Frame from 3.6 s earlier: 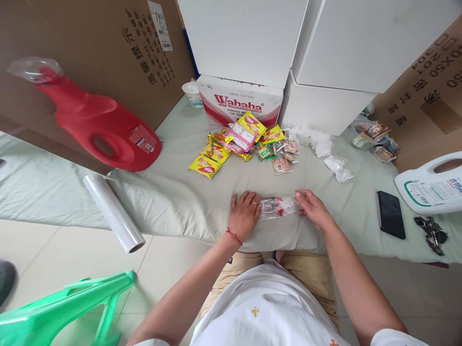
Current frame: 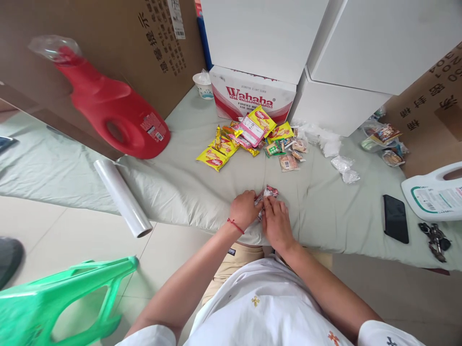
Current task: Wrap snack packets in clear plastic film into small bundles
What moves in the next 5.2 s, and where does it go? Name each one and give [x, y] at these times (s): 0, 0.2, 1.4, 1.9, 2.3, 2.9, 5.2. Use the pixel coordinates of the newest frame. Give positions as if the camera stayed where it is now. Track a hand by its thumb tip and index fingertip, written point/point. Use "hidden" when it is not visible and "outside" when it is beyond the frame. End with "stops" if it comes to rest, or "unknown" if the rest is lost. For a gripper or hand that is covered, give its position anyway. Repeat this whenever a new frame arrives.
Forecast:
red snack packets: [270, 194] [271, 197] [277, 201] [276, 203] [276, 210] [285, 206] [401, 150]
clear plastic film piece: [267, 200] [268, 202] [277, 208] [276, 203] [276, 210] [285, 206] [401, 150]
clear plastic film piece: [341, 164] [341, 164] [341, 164] [341, 164] [341, 164] [341, 164] [280, 205]
left hand: [262, 200]/[256, 201] [260, 200]/[257, 202] [270, 201]/[275, 209] [270, 199]/[272, 213] [264, 189]/[267, 188] [269, 187]/[273, 179] [280, 208]/[270, 210]
right hand: [266, 211]/[262, 197] [261, 225]/[262, 204] [280, 203]/[274, 210] [268, 214]/[272, 192] [278, 211]/[267, 210] [283, 212]/[275, 212] [285, 209]/[286, 213]

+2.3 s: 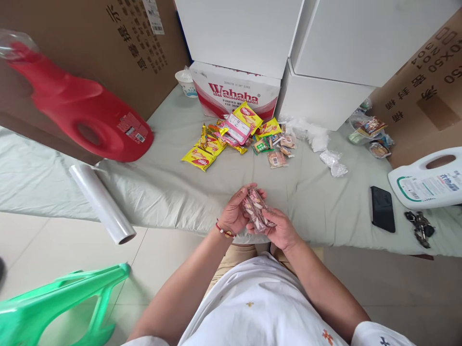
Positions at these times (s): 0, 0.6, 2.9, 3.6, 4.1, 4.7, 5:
red snack packets: [256, 209] [264, 203] [380, 141] hidden hidden [273, 184] [269, 193]
clear plastic film piece: [256, 209] [264, 203] [380, 141] hidden hidden [280, 185] [274, 195]
clear plastic film piece: [329, 158] [329, 158] [265, 202] [258, 177] [264, 178] stops
left hand: [249, 187]/[254, 186] [254, 185]/[260, 177] [266, 206]/[257, 208] [238, 201]/[236, 201] [234, 201]/[225, 196] [274, 215]/[273, 211] [268, 213]/[267, 216]
right hand: [264, 209]/[254, 208] [269, 210]/[263, 210] [272, 206]/[274, 211] unknown

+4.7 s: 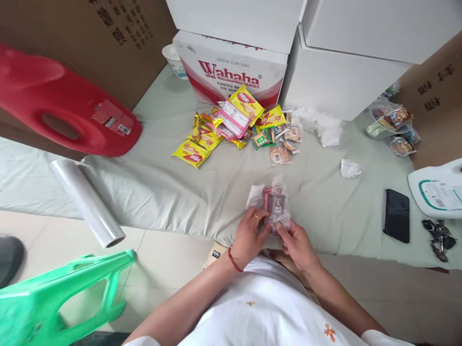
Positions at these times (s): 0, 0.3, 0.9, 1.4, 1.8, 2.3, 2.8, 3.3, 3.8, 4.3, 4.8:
red snack packets: [268, 202] [266, 208] [266, 209] [267, 210] [267, 211] [267, 209] [279, 200] [274, 209] [265, 202] [276, 196] [276, 196]
dark brown snack packet: [277, 205] [274, 210] [275, 219] [271, 218] [276, 210] [275, 210] [279, 211] [284, 211] [274, 205] [259, 197] [259, 197]
clear plastic film piece: [276, 204] [270, 212] [271, 217] [270, 218] [279, 209] [277, 205] [275, 235] [276, 230] [278, 227] [262, 272] [269, 257]
clear plastic film piece: [256, 196] [256, 196] [256, 196] [256, 196] [305, 188] [296, 178] stops
left hand: [272, 223]/[271, 217] [266, 219]/[265, 222] [270, 211]/[274, 205] [270, 214]/[274, 205] [272, 214]/[264, 198] [265, 210]/[262, 204] [262, 210]/[262, 218] [263, 196]/[257, 206] [243, 182]/[236, 197] [204, 225]/[199, 227] [262, 217]/[259, 221]
right hand: [277, 225]/[276, 230] [290, 196]/[290, 195] [277, 199]/[270, 198] [276, 221]/[268, 208] [281, 213]/[288, 190] [295, 186]/[292, 190] [268, 220]/[262, 220] [277, 213]/[284, 199] [312, 203]/[306, 200] [251, 231]/[247, 206] [270, 211]/[268, 216]

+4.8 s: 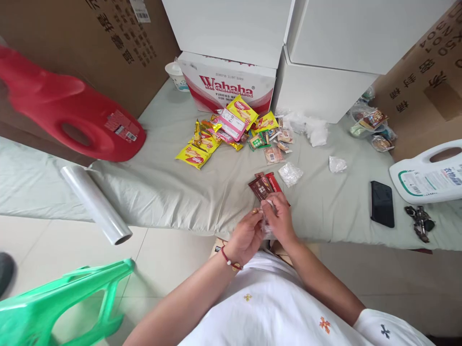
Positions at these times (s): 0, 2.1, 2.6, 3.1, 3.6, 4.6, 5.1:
clear plastic film piece: [290, 174] [290, 174] [287, 173] [272, 201] [275, 214] [276, 214] [270, 218]
left hand: [260, 207]/[258, 211] [255, 214]/[261, 209] [274, 214]/[281, 207] [275, 201]/[271, 206] [258, 210]/[256, 210] [255, 203]/[257, 206] [257, 205]/[256, 219]

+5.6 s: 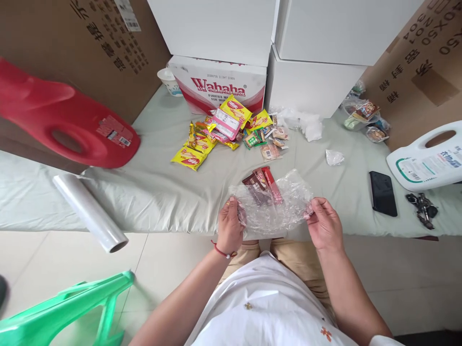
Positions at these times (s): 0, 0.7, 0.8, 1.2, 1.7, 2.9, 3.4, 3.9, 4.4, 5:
clear plastic film piece: [273, 204] [271, 205] [277, 204] [285, 199] [290, 208] [292, 210] [292, 211] [288, 209] [291, 210] [287, 214]
left hand: [236, 196]/[237, 212] [284, 231]/[283, 223] [281, 220]/[281, 223] [287, 215]/[283, 224] [284, 213]/[279, 218] [294, 222]/[289, 228] [293, 217]/[285, 221] [279, 211]/[273, 216] [289, 211]/[282, 219] [265, 216]/[263, 221]
right hand: [314, 201]/[314, 205] [315, 199]/[315, 203] [322, 198]/[320, 201] [288, 217]/[285, 215] [299, 208]/[297, 213] [294, 216]/[293, 220] [291, 217]/[290, 221] [300, 215]/[298, 220] [302, 217]/[299, 223] [299, 204]/[297, 210]

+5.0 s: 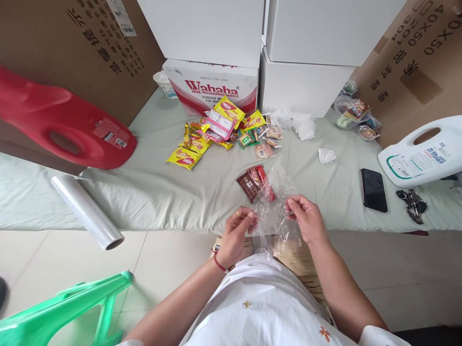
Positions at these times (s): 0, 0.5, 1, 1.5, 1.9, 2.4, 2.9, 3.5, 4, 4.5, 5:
red snack packets: [263, 182] [263, 182] [263, 182] [263, 184] [270, 190] [296, 181] [289, 170] [287, 177] [237, 230] [276, 173] [238, 193]
dark brown snack packet: [248, 185] [248, 185] [248, 185] [248, 185] [257, 183] [295, 166] [277, 183] [263, 190] stops
clear plastic film piece: [274, 210] [233, 217] [241, 210] [244, 214] [246, 213] [251, 202] [252, 204] [251, 205] [248, 201] stops
left hand: [255, 212]/[254, 218] [168, 234]/[163, 228] [223, 203]/[225, 189] [223, 207]/[222, 190] [223, 207]/[223, 192] [233, 191]/[233, 180] [230, 195]/[232, 182] [236, 198]/[233, 181] [235, 198]/[233, 182] [231, 196]/[230, 180] [227, 193]/[225, 177]
right hand: [288, 200]/[288, 206] [255, 196]/[259, 202] [272, 206]/[276, 211] [262, 183]/[274, 172] [258, 188]/[266, 178] [295, 164]/[299, 161] [289, 177]/[292, 171] [288, 185]/[292, 180] [246, 247]/[234, 225] [269, 180]/[274, 168] [244, 201]/[238, 189]

